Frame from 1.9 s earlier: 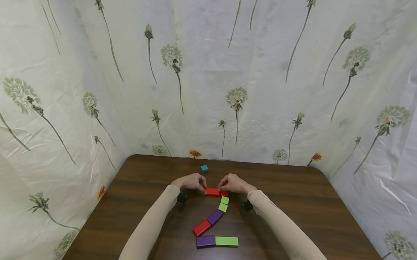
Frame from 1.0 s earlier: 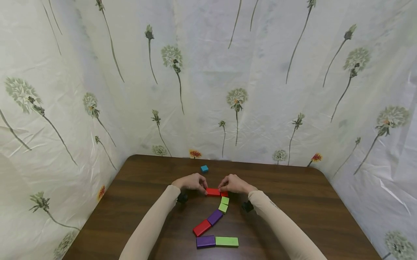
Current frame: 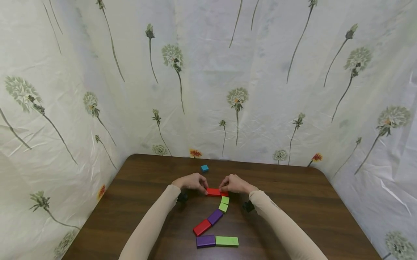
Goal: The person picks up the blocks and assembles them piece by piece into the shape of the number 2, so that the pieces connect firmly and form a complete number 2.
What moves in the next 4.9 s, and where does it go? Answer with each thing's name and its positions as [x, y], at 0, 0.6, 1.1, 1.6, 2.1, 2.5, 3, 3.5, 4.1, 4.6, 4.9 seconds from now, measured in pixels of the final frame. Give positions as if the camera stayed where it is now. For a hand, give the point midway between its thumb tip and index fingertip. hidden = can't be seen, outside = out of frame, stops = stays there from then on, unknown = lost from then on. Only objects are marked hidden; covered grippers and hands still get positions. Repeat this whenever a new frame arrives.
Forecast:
left hand: [215, 189] [216, 189] [216, 185] [210, 182] [203, 179] [198, 176] [196, 173] [197, 164] [202, 163] [206, 166] [208, 167]
right hand: [227, 187] [227, 187] [228, 184] [234, 179] [240, 176] [242, 173] [241, 169] [233, 160] [227, 160] [223, 163] [221, 165]

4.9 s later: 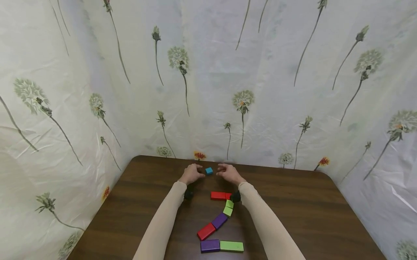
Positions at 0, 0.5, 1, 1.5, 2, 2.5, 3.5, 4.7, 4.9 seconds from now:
small blue block: [209, 171] [209, 171] [209, 171] [209, 171] [209, 172] [209, 174] [209, 177] [209, 180] [209, 182]
left hand: [212, 169] [214, 170] [214, 170] [215, 169] [215, 170] [216, 171] [216, 174] [215, 178] [215, 179]
right hand: [226, 168] [224, 169] [221, 170] [221, 170] [219, 172] [220, 171] [220, 174] [219, 177] [220, 178]

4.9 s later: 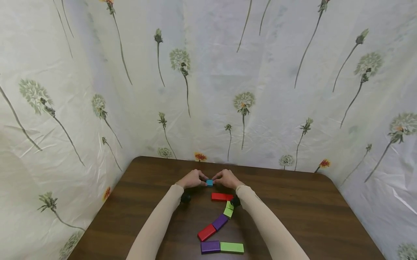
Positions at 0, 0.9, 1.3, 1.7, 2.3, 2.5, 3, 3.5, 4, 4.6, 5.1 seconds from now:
small blue block: [210, 183] [209, 184] [210, 185] [209, 186] [207, 190] [207, 192] [207, 195] stops
left hand: [216, 180] [217, 181] [216, 183] [216, 184] [213, 188] [213, 189] [213, 192] stops
right hand: [220, 179] [221, 180] [221, 181] [220, 182] [217, 185] [217, 186] [218, 189] stops

